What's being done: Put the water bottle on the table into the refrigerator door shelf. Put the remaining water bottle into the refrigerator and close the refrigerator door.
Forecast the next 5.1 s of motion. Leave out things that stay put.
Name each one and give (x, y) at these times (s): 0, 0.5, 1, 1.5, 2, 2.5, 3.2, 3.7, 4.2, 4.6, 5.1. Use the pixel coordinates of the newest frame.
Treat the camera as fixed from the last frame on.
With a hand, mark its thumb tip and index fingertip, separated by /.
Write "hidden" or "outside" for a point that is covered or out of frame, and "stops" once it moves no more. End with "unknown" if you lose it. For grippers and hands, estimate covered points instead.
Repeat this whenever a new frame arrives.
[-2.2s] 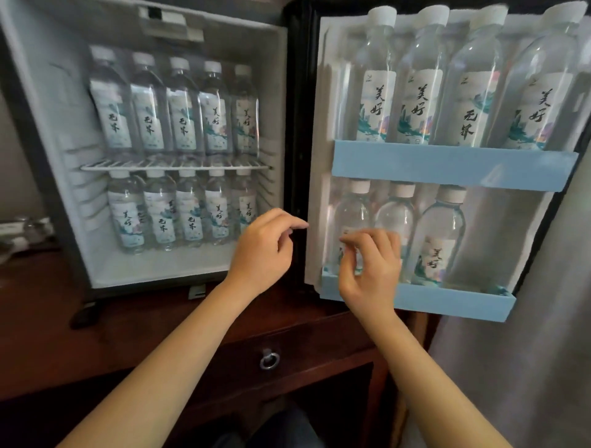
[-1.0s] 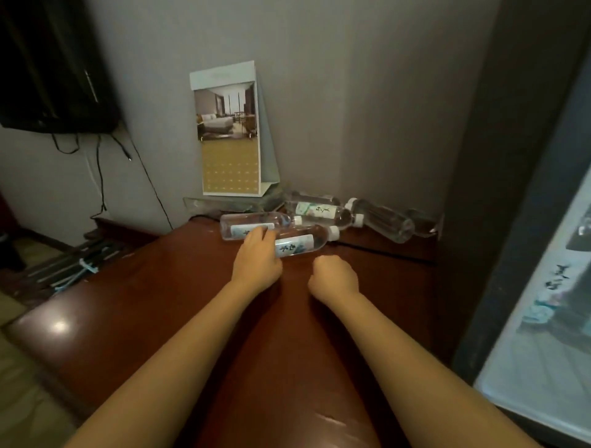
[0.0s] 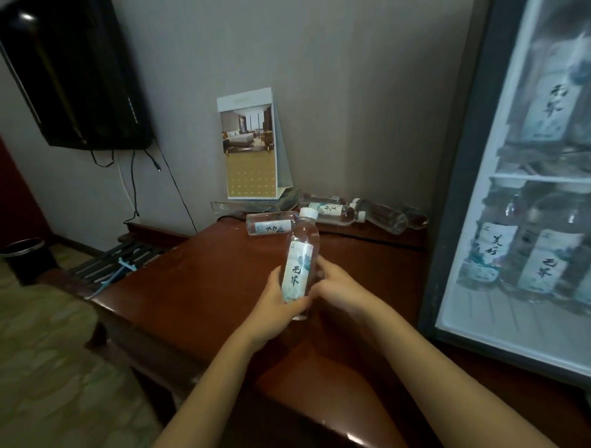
clear water bottle with white cap: (300, 264) (375, 318) outside hidden hidden hidden hidden hidden hidden hidden hidden
left hand: (312, 299)/(291, 262) (365, 330)/(359, 298) outside unknown
right hand: (311, 297)/(295, 262) (378, 322)/(384, 272) outside unknown

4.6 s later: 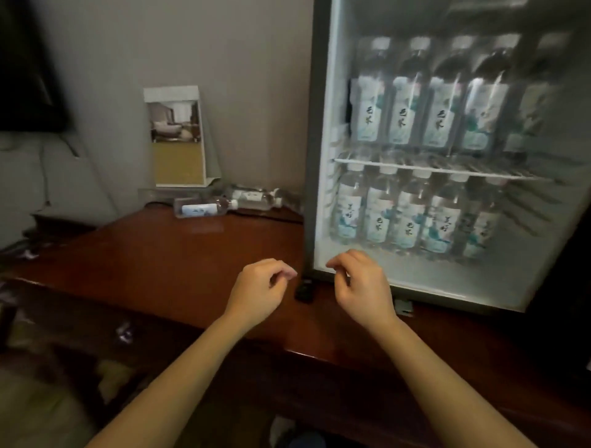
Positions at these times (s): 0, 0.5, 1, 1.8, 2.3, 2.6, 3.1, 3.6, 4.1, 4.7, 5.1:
clear water bottle with white cap: (203, 208) (203, 208) (208, 205) (209, 214) (202, 239) (236, 256) (324, 251) (452, 203) (536, 97) (529, 102) (535, 101)
left hand: (280, 276)/(296, 275) (201, 243)/(211, 237) (197, 218)/(192, 196) (211, 223)/(193, 213) (206, 236)/(212, 239) (223, 248)/(247, 253) (307, 237)/(329, 243) (432, 197)/(441, 179) (527, 107)/(512, 81) (505, 138)/(494, 118) (512, 144)/(496, 133)
right hand: (340, 273)/(330, 270) (233, 232)/(227, 227) (225, 228)/(218, 210) (225, 231)/(217, 221) (211, 242)/(207, 216) (239, 264)/(254, 226) (322, 263)/(346, 214) (435, 221)/(490, 165) (517, 117)/(550, 80) (488, 158)/(531, 111) (486, 161)/(555, 120)

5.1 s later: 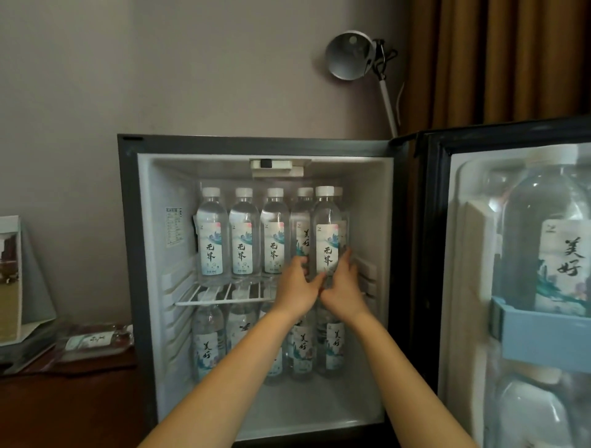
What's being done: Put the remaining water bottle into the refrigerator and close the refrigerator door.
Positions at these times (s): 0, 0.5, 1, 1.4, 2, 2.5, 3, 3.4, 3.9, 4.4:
clear water bottle with white cap: (95, 343) (95, 343) (95, 343) (95, 343) (87, 356) (27, 394) (1, 424) outside outside (249, 266)
left hand: (324, 269)/(314, 259) (210, 331)/(223, 329) (21, 415)/(28, 417) (34, 392)/(39, 381) (20, 395)/(26, 380) (46, 412)/(31, 394) outside/(9, 429) outside outside/(130, 439) (270, 323)/(249, 272)
right hand: (312, 285)/(348, 246) (235, 333)/(234, 347) (52, 428)/(53, 420) (88, 371)/(110, 338) (95, 361)/(103, 337) (39, 386)/(26, 359) outside/(13, 419) outside outside/(115, 443) (237, 304)/(250, 267)

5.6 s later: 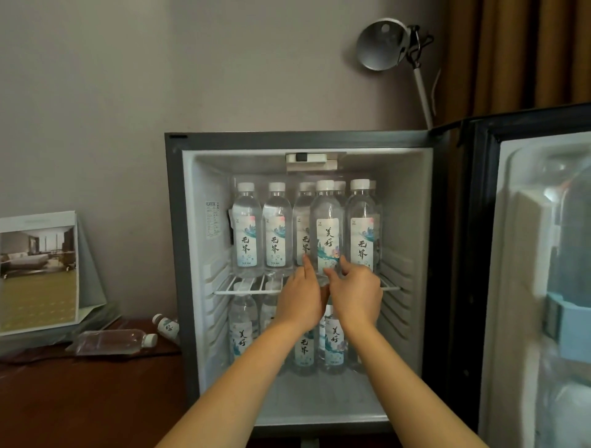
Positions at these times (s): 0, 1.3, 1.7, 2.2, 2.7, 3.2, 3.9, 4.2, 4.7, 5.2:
clear water bottle with white cap: (114, 343) (114, 343) (114, 343) (114, 343) (88, 336) (75, 351) (73, 384) (75, 430) outside (262, 333)
left hand: (323, 287)/(303, 249) (199, 334)/(197, 362) (74, 406)/(89, 386) (92, 374)/(96, 360) (87, 384)/(76, 356) (110, 372)/(89, 361) (98, 403)/(100, 384) outside/(112, 429) outside (273, 371)/(260, 318)
right hand: (330, 265)/(341, 255) (231, 342)/(229, 343) (120, 392)/(117, 387) (138, 347)/(153, 332) (99, 320)/(121, 318) (53, 299)/(80, 306) (49, 336)/(76, 337) (44, 373)/(79, 362) outside (278, 355)/(284, 317)

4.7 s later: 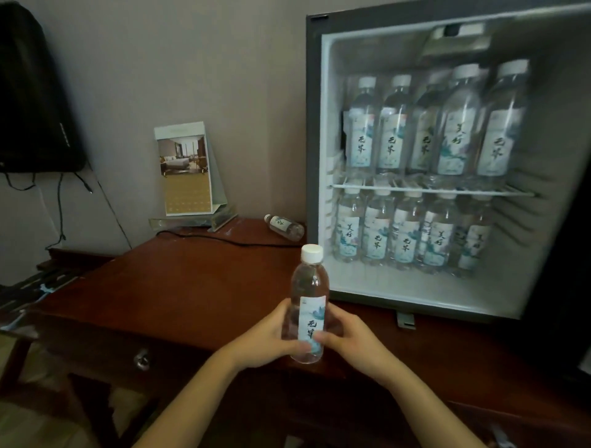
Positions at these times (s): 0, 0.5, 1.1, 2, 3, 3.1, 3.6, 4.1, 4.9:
clear water bottle with white cap: (309, 305) (391, 207) (425, 133) (414, 134) stops
clear water bottle with white cap: (284, 226) (284, 226) (284, 226) (284, 226) (284, 226) (284, 226) (279, 224) (276, 227) (245, 246)
left hand: (311, 346)/(310, 303) (398, 239)/(383, 201) (424, 156)/(400, 126) (405, 157)/(391, 137) (260, 243)/(262, 244) (248, 247)/(249, 245) (239, 242)/(242, 238) (241, 241)/(242, 238) (244, 231)/(253, 233)
right hand: (311, 333)/(305, 302) (403, 229)/(411, 198) (427, 149)/(432, 145) (420, 162)/(425, 156) (268, 261)/(267, 268) (261, 257)/(258, 259) (280, 236)/(295, 220) (277, 233)/(289, 227) (230, 272)/(251, 253)

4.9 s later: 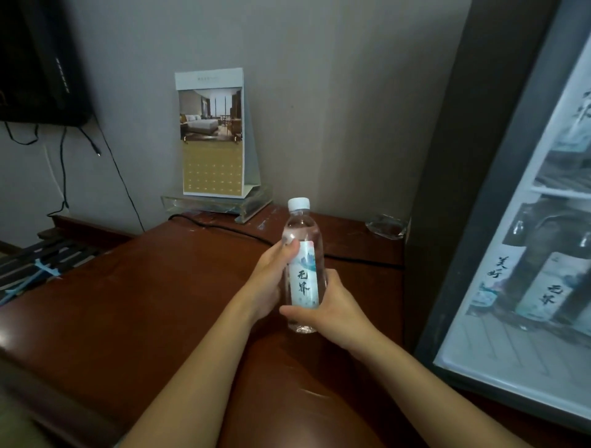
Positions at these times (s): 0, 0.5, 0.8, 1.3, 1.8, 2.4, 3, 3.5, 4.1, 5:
clear water bottle with white cap: (303, 266) (321, 298) (348, 332) (525, 371) outside outside outside outside stops
left hand: (305, 243)/(314, 244) (340, 310)/(335, 279) (367, 364)/(362, 322) (550, 388)/(530, 329) outside outside outside outside outside outside
right hand: (278, 309)/(308, 274) (295, 353)/(320, 305) (313, 403)/(347, 343) outside/(498, 381) outside outside outside outside outside outside

